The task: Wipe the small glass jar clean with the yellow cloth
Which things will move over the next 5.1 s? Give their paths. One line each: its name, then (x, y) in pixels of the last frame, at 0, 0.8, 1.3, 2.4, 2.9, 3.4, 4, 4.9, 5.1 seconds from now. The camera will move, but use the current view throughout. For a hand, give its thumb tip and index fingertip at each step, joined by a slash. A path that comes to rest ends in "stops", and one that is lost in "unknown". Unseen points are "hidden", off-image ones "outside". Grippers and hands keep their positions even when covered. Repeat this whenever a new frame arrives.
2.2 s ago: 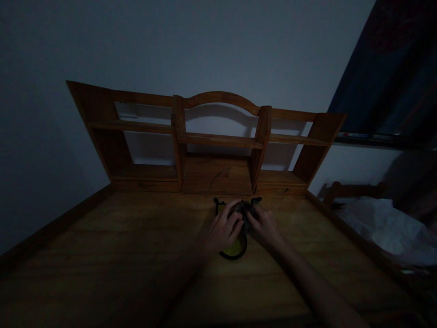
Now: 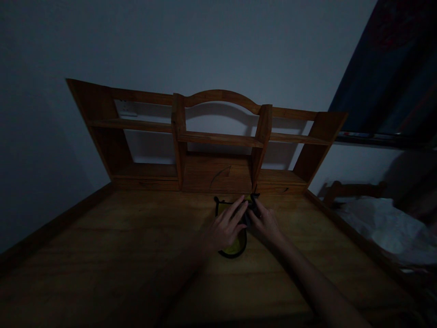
left hand: (245, 226)/(248, 204) (243, 224)/(246, 204) (243, 226)/(248, 206) (239, 220)/(247, 205) (236, 216)/(242, 201) unknown

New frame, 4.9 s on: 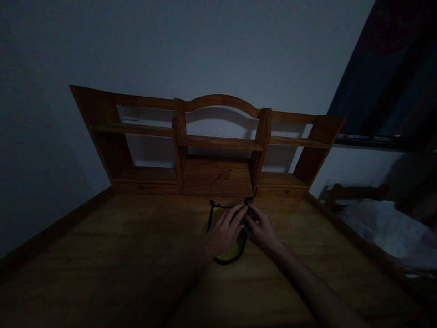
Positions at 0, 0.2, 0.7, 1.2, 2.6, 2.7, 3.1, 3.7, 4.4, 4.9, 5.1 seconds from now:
left hand: (242, 226)/(249, 208) (243, 226)/(248, 207) (245, 225)/(237, 203) (243, 226)/(237, 203) (244, 228)/(237, 204) (244, 228)/(237, 204) (246, 230)/(238, 205) (242, 225)/(239, 203) (236, 217)/(235, 204) (239, 218)/(236, 203) (240, 219)/(237, 204)
right hand: (246, 216)/(243, 205) (247, 215)/(244, 205) (248, 211)/(248, 210) (245, 213)/(246, 203) (246, 216)/(244, 202) (246, 215)/(243, 204) (248, 215)/(243, 210) (249, 220)/(245, 216) (244, 221)/(245, 202) (244, 222)/(242, 206) (244, 223)/(242, 206)

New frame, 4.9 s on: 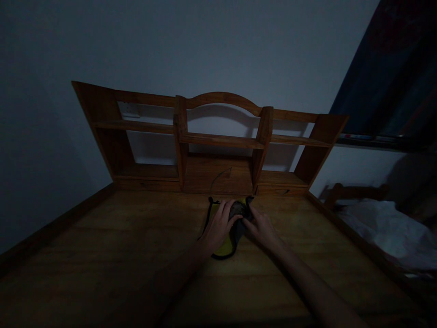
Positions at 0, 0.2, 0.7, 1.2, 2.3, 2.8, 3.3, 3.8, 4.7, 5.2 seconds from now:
small glass jar: (237, 212) (237, 213) (239, 214) (238, 215) (236, 216) (238, 213) (236, 212) (235, 211) (234, 221) (232, 215)
left hand: (239, 215)/(237, 201) (240, 217)/(238, 202) (244, 221)/(240, 203) (244, 222)/(240, 205) (244, 220)/(239, 205) (246, 222)/(239, 200) (242, 216)/(239, 208) (237, 211)/(236, 207) (240, 215)/(239, 217) (224, 203)/(230, 209)
right hand: (244, 220)/(243, 204) (244, 220)/(243, 204) (246, 221)/(245, 204) (246, 221)/(243, 204) (245, 221)/(244, 210) (247, 211)/(243, 214) (244, 210)/(241, 211) (248, 212)/(244, 203) (245, 222)/(237, 208) (248, 210)/(244, 207)

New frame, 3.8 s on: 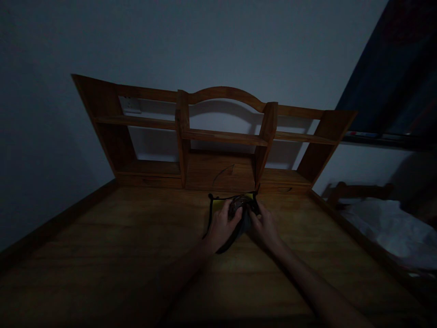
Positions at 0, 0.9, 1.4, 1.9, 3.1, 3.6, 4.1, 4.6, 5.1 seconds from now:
small glass jar: (238, 208) (237, 218) (234, 212) (230, 198) (237, 207) stops
yellow cloth with dark trim: (231, 224) (232, 228) (235, 227) (238, 222) (236, 231) stops
left hand: (240, 209)/(239, 204) (242, 212)/(241, 214) (227, 200)/(232, 207) (225, 197)/(224, 195) (238, 206)/(238, 203) (239, 208)/(238, 203) (238, 209)/(238, 202) (237, 206)/(237, 201) (236, 204)/(236, 202)
right hand: (250, 209)/(247, 200) (248, 219)/(239, 205) (251, 207)/(247, 204) (255, 205)/(253, 199) (248, 219)/(237, 216) (244, 221)/(238, 211) (248, 224)/(235, 212) (243, 221)/(236, 208) (247, 219)/(235, 210)

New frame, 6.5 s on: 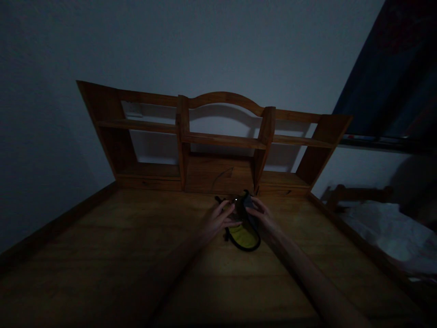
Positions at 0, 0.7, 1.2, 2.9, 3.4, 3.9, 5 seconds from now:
small glass jar: (235, 209) (238, 215) (235, 205) (237, 217) (237, 219) (237, 223) (237, 218)
left hand: (233, 207)/(235, 203) (240, 214)/(240, 207) (234, 206)/(232, 199) (243, 214)/(242, 211) unknown
right hand: (249, 208)/(247, 198) (251, 211)/(247, 202) (250, 210)/(248, 198) (242, 220)/(240, 197) (177, 294)/(166, 285) (240, 217)/(236, 202) (249, 214)/(244, 209)

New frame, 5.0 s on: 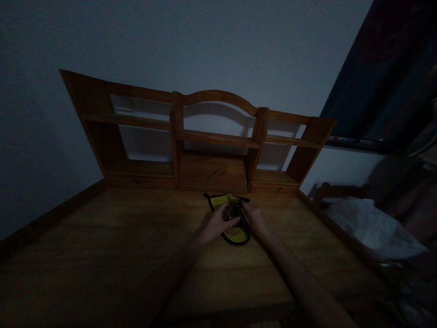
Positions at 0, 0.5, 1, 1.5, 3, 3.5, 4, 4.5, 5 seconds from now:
small glass jar: (231, 214) (225, 202) (224, 202) (218, 197) (208, 202) (209, 202) (212, 202) (216, 199) (220, 200)
left hand: (239, 219)/(235, 207) (232, 212)/(225, 194) (230, 210)/(224, 195) (214, 194)/(222, 196) (204, 194)/(215, 200) (205, 192)/(216, 202) (205, 193)/(217, 197) (206, 192)/(219, 194) (213, 194)/(221, 194)

